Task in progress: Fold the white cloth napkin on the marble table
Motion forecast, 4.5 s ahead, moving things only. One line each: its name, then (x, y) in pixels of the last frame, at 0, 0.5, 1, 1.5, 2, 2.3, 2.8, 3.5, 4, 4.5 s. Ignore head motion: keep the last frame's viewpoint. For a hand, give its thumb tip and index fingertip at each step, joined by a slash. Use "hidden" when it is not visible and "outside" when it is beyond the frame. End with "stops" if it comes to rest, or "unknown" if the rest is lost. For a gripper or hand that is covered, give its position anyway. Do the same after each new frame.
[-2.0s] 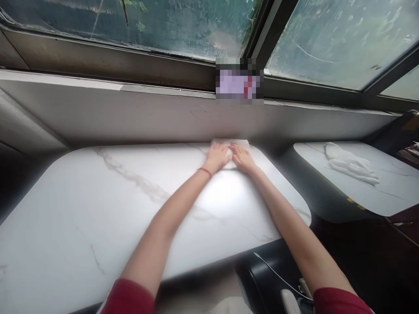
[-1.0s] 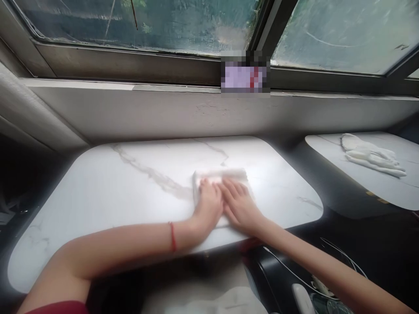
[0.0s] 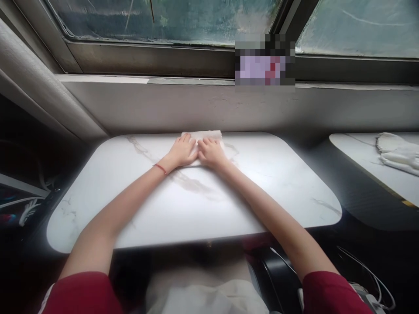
white folded cloth napkin: (202, 148) (183, 213) (153, 169) (132, 149) (109, 189) (93, 210) (158, 149) (175, 181) (175, 180) (189, 144)
left hand: (197, 152)/(195, 145) (171, 214)/(171, 202) (140, 168)/(139, 164) (124, 151)/(122, 149) (94, 193)/(97, 188) (81, 222)/(81, 209) (148, 149)/(146, 146) (161, 186)/(163, 169) (164, 187)/(166, 170) (186, 146)/(179, 137)
right hand: (200, 151)/(199, 146) (178, 217)/(176, 211) (144, 173)/(144, 167) (129, 150)/(127, 148) (101, 191)/(99, 186) (89, 220)/(74, 217) (155, 151)/(153, 149) (164, 188)/(159, 174) (168, 185)/(165, 171) (189, 147)/(185, 141)

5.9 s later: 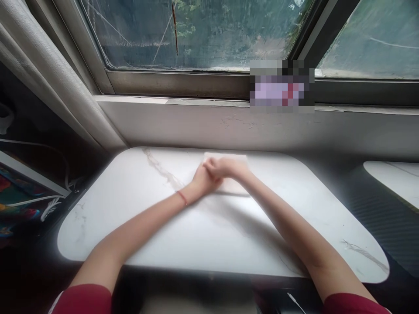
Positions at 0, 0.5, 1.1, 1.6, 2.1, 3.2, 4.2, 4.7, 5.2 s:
white folded cloth napkin: (227, 174) (221, 158) (277, 221) (267, 170) (263, 162) (334, 225) (263, 161) (267, 238) (243, 222)
left hand: (222, 177)/(223, 164) (219, 164)/(215, 152) (269, 228)/(270, 205) (265, 176)/(262, 162) (262, 164)/(256, 156) (320, 225)/(324, 208) (263, 171)/(257, 158) (263, 260)/(249, 211) (233, 237)/(228, 196)

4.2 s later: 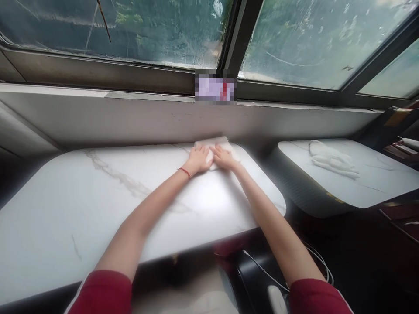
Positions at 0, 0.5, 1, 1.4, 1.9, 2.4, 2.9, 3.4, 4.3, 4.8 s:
white folded cloth napkin: (213, 153) (215, 215) (196, 207) (175, 182) (169, 171) (167, 162) (166, 157) (162, 204) (114, 186) (99, 171)
left hand: (213, 160)/(208, 151) (212, 233)/(202, 196) (188, 222)/(184, 187) (168, 195)/(166, 171) (165, 179)/(163, 157) (166, 170)/(160, 150) (163, 166)/(158, 150) (153, 221)/(151, 198) (106, 197)/(105, 191) (99, 182)/(89, 171)
right hand: (215, 156)/(210, 148) (212, 211)/(209, 205) (184, 207)/(180, 186) (164, 185)/(164, 166) (159, 173)/(160, 157) (158, 163)/(158, 151) (157, 158)/(159, 147) (149, 207)/(151, 182) (102, 190)/(103, 170) (88, 176)/(86, 162)

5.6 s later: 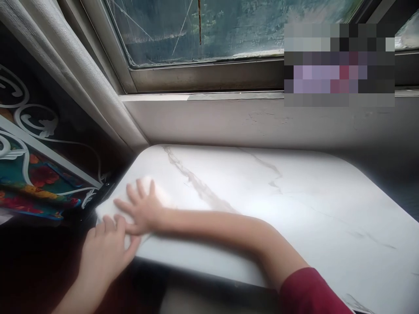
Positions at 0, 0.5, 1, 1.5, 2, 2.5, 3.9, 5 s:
white folded cloth napkin: (131, 209) (191, 161) (182, 197) (189, 206) (220, 158) (224, 164) (277, 162) (367, 230)
left hand: (134, 229)/(120, 224) (187, 172)/(187, 157) (174, 191)/(178, 187) (180, 206)/(185, 189) (216, 159)/(217, 149) (218, 162)/(220, 159) (272, 164)/(276, 154) (358, 243)/(358, 231)
right hand: (116, 226)/(116, 200) (183, 163)/(183, 150) (175, 199)/(178, 177) (182, 229)/(179, 204) (221, 168)/(217, 157) (222, 167)/(221, 159) (291, 172)/(282, 161) (365, 225)/(350, 207)

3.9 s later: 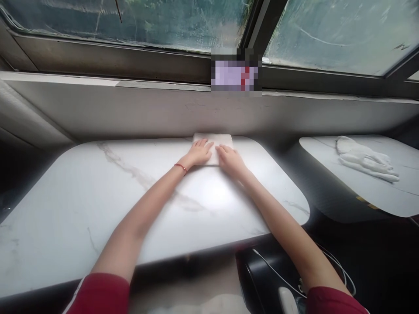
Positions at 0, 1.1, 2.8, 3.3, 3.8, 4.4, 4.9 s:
white folded cloth napkin: (213, 149) (263, 186) (278, 195) (240, 177) (211, 147) (209, 155) (211, 207)
left hand: (209, 151)/(212, 143) (258, 196)/(259, 188) (263, 199)/(264, 199) (240, 184)/(244, 179) (205, 155)/(206, 144) (201, 166)/(205, 158) (197, 237)/(203, 215)
right hand: (222, 156)/(216, 148) (262, 183)/(256, 173) (271, 198)/(269, 197) (241, 177)/(244, 176) (201, 152)/(206, 138) (204, 158)/(205, 146) (205, 212)/(202, 190)

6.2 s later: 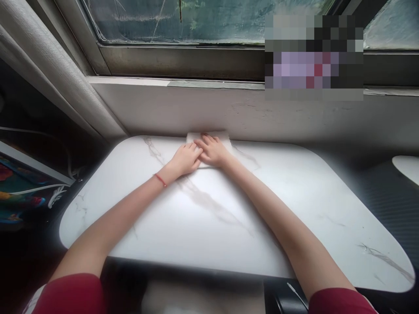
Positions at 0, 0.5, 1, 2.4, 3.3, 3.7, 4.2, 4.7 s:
white folded cloth napkin: (208, 149) (207, 155) (182, 203) (141, 166) (155, 157) (172, 149) (170, 151) (184, 189)
left hand: (197, 158)/(200, 154) (195, 166)/(198, 160) (168, 220)/(175, 208) (116, 179)/(128, 172) (152, 167)/(151, 165) (157, 156)/(161, 151) (153, 153)/(157, 141) (171, 179)/(177, 178)
right hand: (198, 153)/(195, 141) (197, 159)/(194, 147) (170, 211)/(167, 187) (121, 174)/(126, 156) (145, 164)/(143, 149) (160, 150)/(161, 140) (157, 154)/(160, 144) (172, 192)/(173, 176)

